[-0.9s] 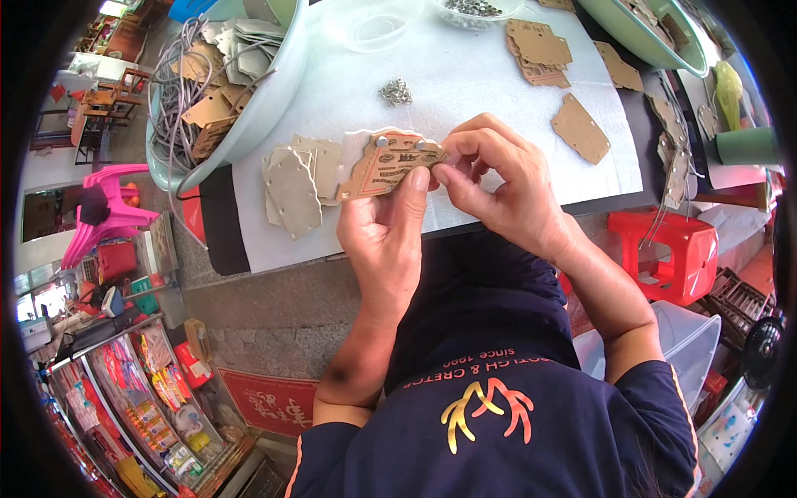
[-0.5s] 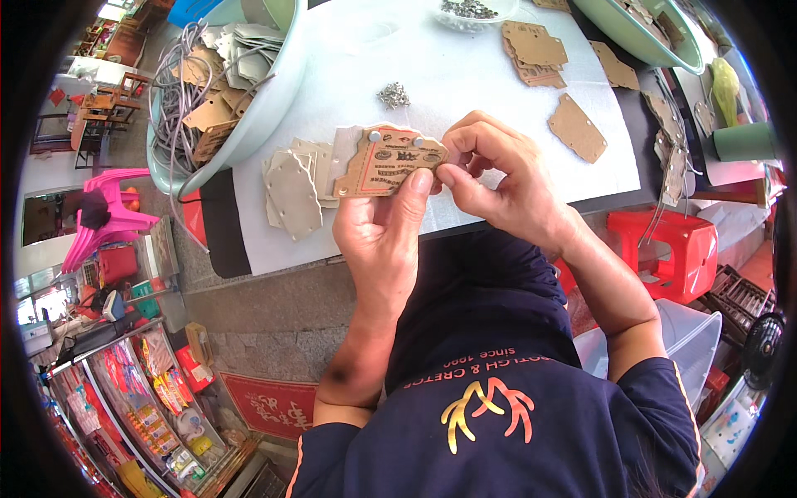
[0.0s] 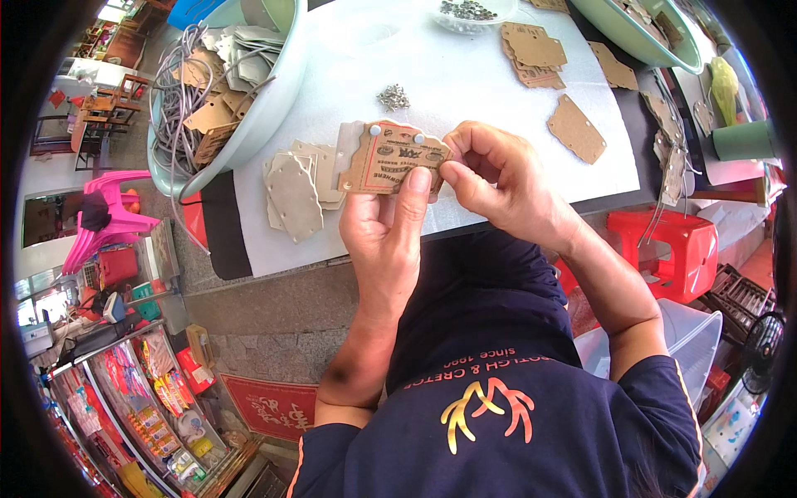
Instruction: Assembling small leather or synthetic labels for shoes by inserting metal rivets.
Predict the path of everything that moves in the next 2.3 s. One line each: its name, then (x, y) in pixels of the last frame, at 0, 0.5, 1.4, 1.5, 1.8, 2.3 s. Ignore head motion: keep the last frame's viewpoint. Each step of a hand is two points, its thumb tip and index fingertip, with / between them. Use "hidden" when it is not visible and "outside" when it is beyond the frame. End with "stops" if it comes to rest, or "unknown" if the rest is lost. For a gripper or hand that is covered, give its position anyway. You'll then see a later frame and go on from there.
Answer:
plain brown label with holes: (534, 45) (534, 45) (538, 41) (537, 43) (542, 46) (466, 149)
left hand: (417, 173)/(400, 136) (415, 172)/(403, 129) (429, 187)/(437, 186) (428, 186)/(437, 186) (439, 191)/(447, 190) (444, 193)/(445, 163)
right hand: (444, 175)/(451, 172) (464, 160)/(466, 176) (551, 56)/(551, 38) (547, 58)/(546, 35) (555, 62)/(554, 35) (488, 134)/(481, 141)

